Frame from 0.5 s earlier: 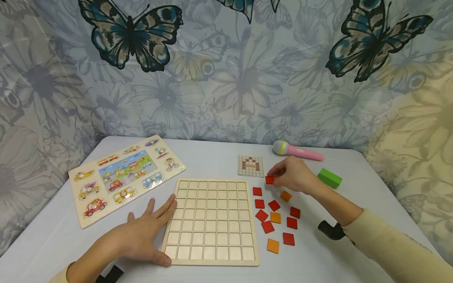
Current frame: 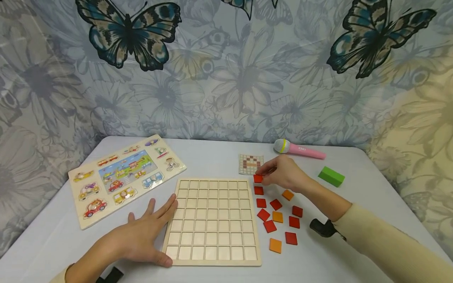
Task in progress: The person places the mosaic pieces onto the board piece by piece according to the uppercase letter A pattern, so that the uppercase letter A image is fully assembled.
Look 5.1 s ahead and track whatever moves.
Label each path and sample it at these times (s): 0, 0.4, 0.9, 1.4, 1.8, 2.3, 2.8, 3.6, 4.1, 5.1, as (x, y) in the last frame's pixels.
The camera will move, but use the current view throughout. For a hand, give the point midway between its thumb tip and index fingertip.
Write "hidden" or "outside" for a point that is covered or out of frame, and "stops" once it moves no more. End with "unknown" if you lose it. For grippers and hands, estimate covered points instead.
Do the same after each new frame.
red square mosaic tile: (258, 178) (248, 179) (233, 182) (221, 181) (215, 181) stops
right hand: (265, 179) (255, 180) (240, 184) (228, 183) (223, 184) (221, 185) (220, 186) (238, 180) (259, 184) (264, 193)

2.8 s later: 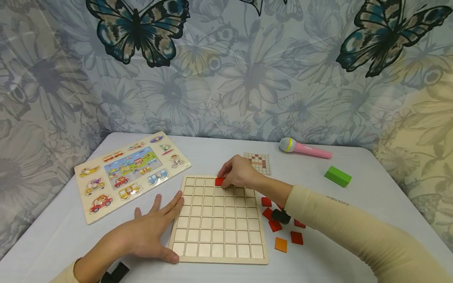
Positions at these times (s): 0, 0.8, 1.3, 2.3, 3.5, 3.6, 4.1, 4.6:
red square mosaic tile: (264, 190) (264, 190) (264, 190) (264, 189) (255, 185) (253, 185) (240, 189) (232, 191)
right hand: (226, 184) (243, 178) (265, 183) (270, 192) (260, 187) (258, 187) (248, 191) (240, 193)

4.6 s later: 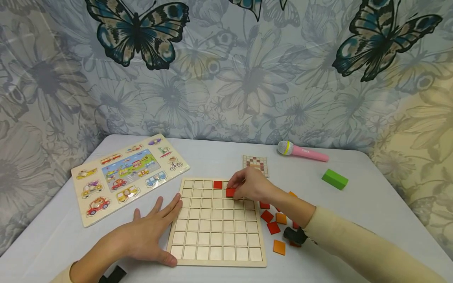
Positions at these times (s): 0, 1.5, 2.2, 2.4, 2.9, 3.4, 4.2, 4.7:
red square mosaic tile: (265, 205) (265, 205) (265, 205) (265, 205) (265, 204) (265, 203) (261, 200) (252, 198)
right hand: (238, 195) (237, 194) (264, 199) (270, 203) (272, 206) (271, 205) (266, 202) (258, 199)

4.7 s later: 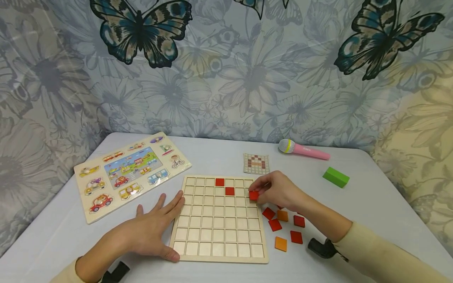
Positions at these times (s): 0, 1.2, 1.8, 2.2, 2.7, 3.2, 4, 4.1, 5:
red square mosaic tile: (254, 196) (229, 192) (221, 191) (216, 190) (212, 191) stops
right hand: (259, 197) (236, 195) (228, 193) (224, 193) (219, 193) (218, 194) (218, 194) (218, 194) (230, 192)

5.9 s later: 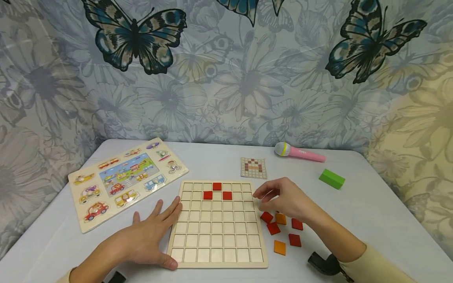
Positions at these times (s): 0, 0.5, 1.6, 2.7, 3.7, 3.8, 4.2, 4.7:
right hand: (263, 204) (272, 212) (277, 216) (275, 218) (274, 218) (274, 218) (272, 220) (269, 224)

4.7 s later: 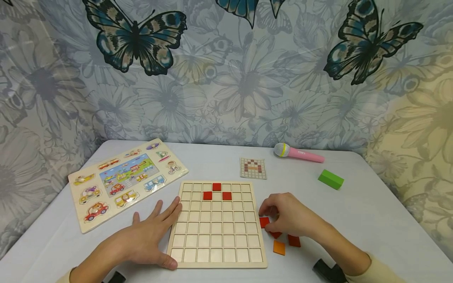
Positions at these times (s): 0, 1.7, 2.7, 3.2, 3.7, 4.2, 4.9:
red square mosaic tile: (264, 222) (243, 202) (238, 203) stops
right hand: (269, 224) (249, 204) (244, 206) (243, 208) (243, 208) (248, 208) (261, 218)

